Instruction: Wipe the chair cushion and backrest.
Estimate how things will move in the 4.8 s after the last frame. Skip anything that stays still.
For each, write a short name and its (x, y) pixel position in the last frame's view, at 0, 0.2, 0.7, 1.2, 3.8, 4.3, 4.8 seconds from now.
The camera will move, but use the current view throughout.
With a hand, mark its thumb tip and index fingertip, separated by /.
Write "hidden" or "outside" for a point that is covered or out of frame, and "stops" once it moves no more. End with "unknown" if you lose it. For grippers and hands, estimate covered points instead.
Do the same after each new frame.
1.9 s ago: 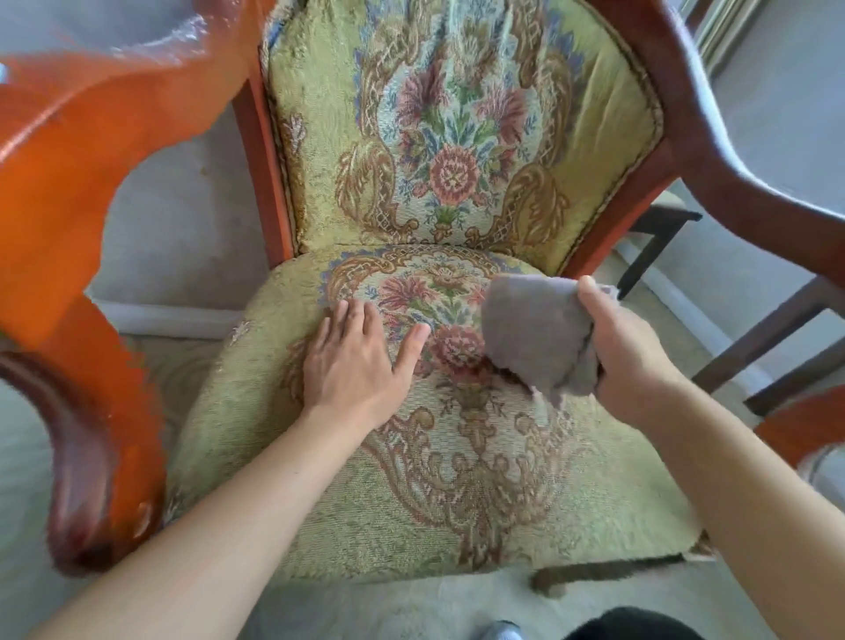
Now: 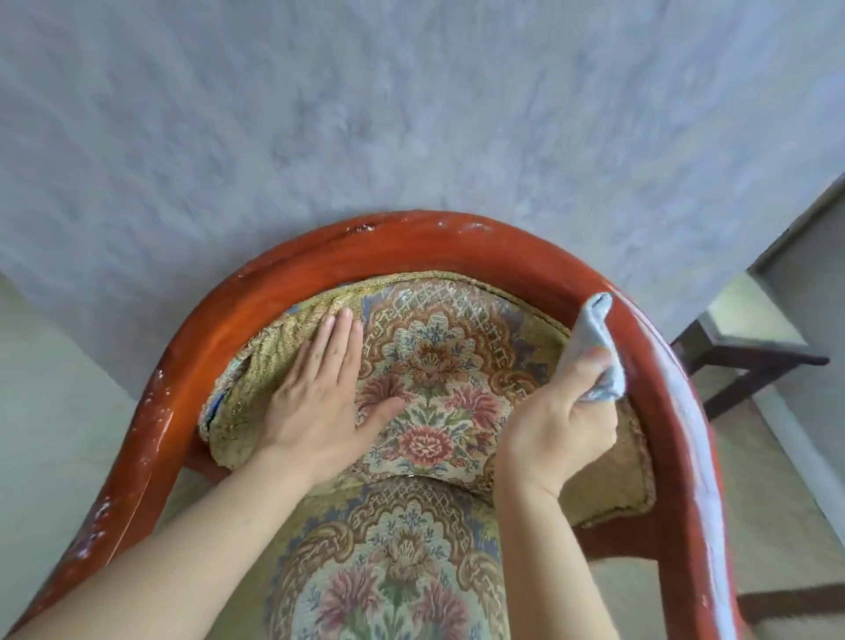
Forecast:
gray cleaning rag: (591, 348) (536, 347) (464, 316) (479, 347) (456, 326) (370, 364) (471, 299)
left hand: (399, 390)/(348, 313) (386, 389)/(347, 315) (382, 398)/(350, 326) (371, 415)/(349, 330) (369, 412)/(349, 328) (365, 414)/(352, 329) (347, 311)/(329, 254)
right hand: (604, 355)/(538, 378) (528, 333)/(501, 349) (424, 304)/(442, 289) (506, 322)/(498, 309) (425, 309)/(457, 300) (392, 340)/(350, 372) unknown

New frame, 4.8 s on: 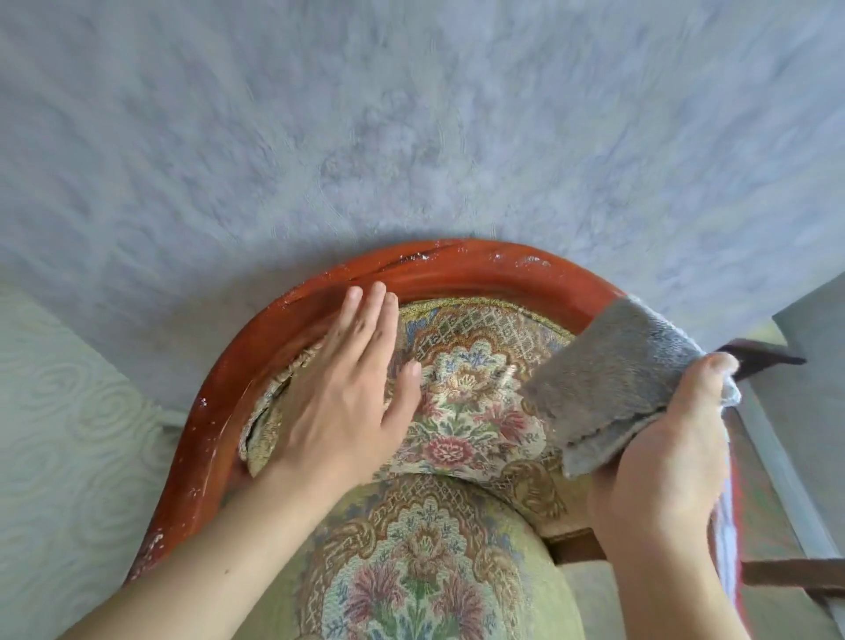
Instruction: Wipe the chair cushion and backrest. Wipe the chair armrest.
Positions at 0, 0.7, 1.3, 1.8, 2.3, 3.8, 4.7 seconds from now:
gray cleaning rag: (542, 355) (734, 262) (541, 269) (436, 254) (500, 263) (461, 247) (444, 261)
left hand: (415, 360)/(389, 291) (426, 339)/(349, 268) (424, 341)/(351, 266) (403, 352)/(352, 268) (397, 348)/(339, 266) (396, 356)/(334, 270) (279, 428)/(204, 360)

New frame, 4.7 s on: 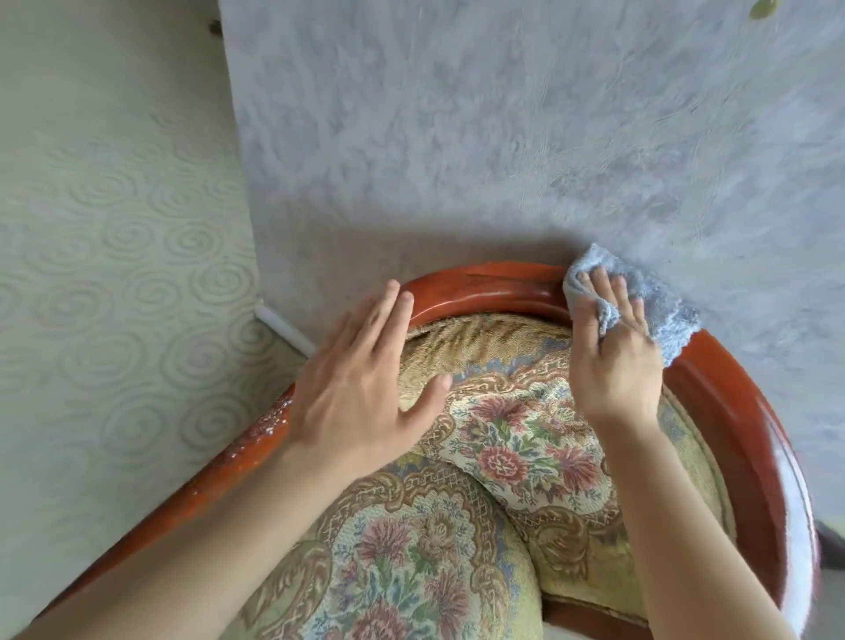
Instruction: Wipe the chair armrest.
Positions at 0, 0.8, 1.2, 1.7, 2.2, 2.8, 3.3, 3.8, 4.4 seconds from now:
gray cleaning rag: (631, 303) (430, 306) (485, 276) (360, 349) (359, 354) (317, 395) (335, 369) (280, 423) (253, 441)
left hand: (451, 369)/(406, 288) (159, 614)/(72, 537) (179, 584)/(81, 540) (183, 590)/(99, 548) (174, 588)/(90, 549) (174, 585)/(90, 545) (173, 588)/(89, 541) (169, 597)/(88, 543) (168, 592)/(88, 557)
right hand: (587, 295)/(589, 271) (376, 326)/(382, 293) (436, 285)/(448, 257) (307, 383)/(311, 339) (300, 381)/(315, 339) (271, 418)/(285, 374) (295, 382)/(297, 354) (243, 430)/(246, 393) (209, 455)/(220, 424)

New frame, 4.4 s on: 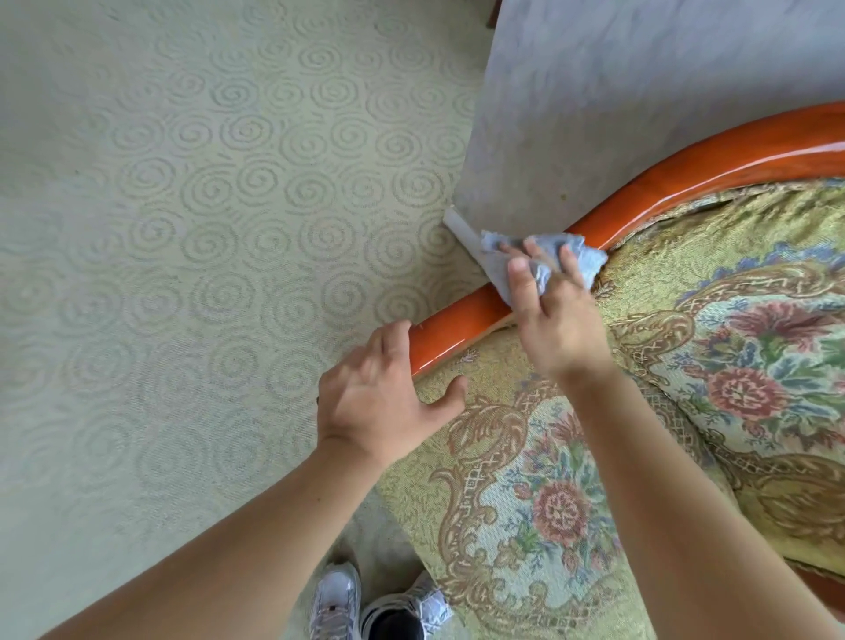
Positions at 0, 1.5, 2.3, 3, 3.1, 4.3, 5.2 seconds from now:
gray cleaning rag: (544, 264) (485, 301) (562, 253) outside outside outside outside
left hand: (463, 368)/(399, 329) (460, 377)/(401, 325) (465, 371)/(401, 327) (722, 229)/(643, 167) (755, 219)/(682, 147) outside outside
right hand: (515, 261)/(504, 249) (466, 308)/(448, 293) (525, 272)/(515, 247) outside outside outside unknown

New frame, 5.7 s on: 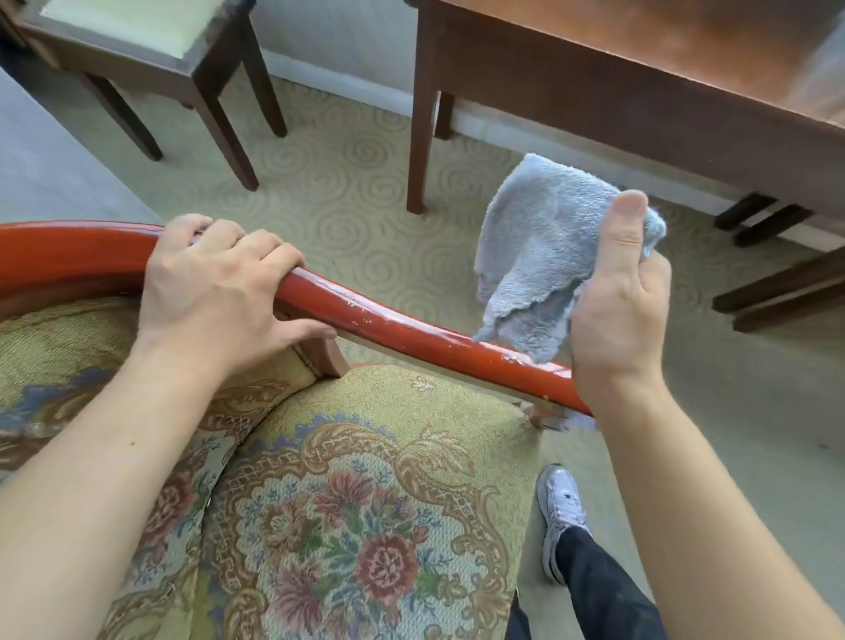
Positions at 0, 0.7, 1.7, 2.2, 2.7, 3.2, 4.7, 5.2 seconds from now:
gray cleaning rag: (552, 251) (673, 347) (601, 362) (546, 368) (512, 358) (431, 331) (399, 320) (351, 307)
left hand: (338, 317)/(284, 267) (355, 331)/(289, 287) (352, 332)/(292, 287) (353, 331)/(292, 288) (353, 334)/(297, 287) (354, 330)/(297, 292) (352, 331)/(309, 271) (291, 326)/(255, 216)
right hand: (626, 197)/(589, 271) (755, 318)/(700, 387) (634, 368)/(594, 382) (499, 355)/(530, 325) (465, 372)/(488, 324) (373, 318)/(402, 278) (366, 355)/(362, 295) (301, 348)/(322, 274)

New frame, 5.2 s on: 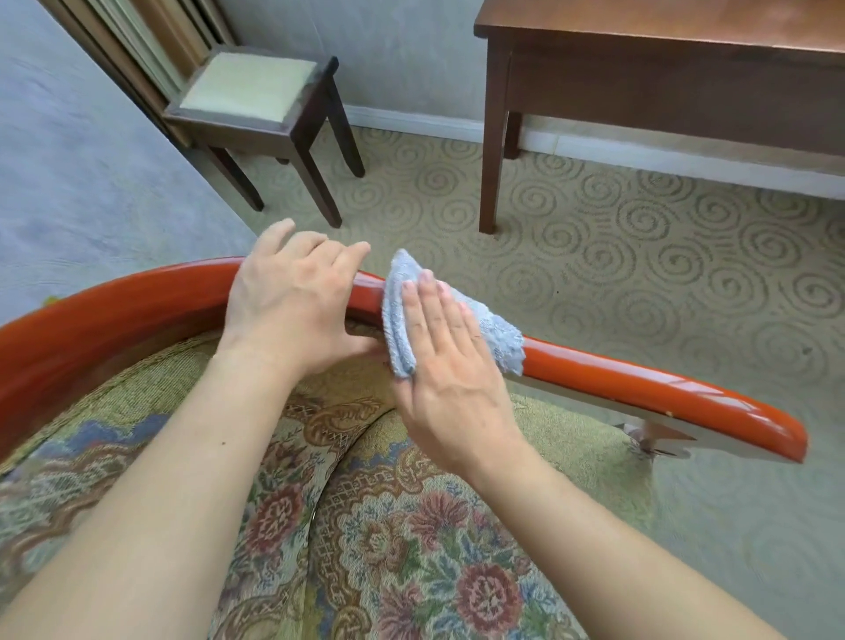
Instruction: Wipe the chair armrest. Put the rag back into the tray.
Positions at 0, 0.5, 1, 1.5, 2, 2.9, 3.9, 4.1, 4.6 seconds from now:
gray cleaning rag: (449, 322) (440, 313) (474, 334) (715, 410) (789, 425) (734, 392) (820, 411) outside hidden
left hand: (394, 342)/(358, 243) (389, 328)/(365, 248) (410, 335)/(370, 266) (504, 405)/(470, 316) (628, 419)/(568, 354) (666, 430)/(618, 368) (818, 428)/(740, 340) outside unknown
right hand: (403, 364)/(421, 291) (391, 342)/(410, 266) (417, 368)/(443, 291) (637, 454)/(662, 372) (742, 453)/(753, 383) (681, 414)/(665, 344) outside/(772, 408) outside unknown

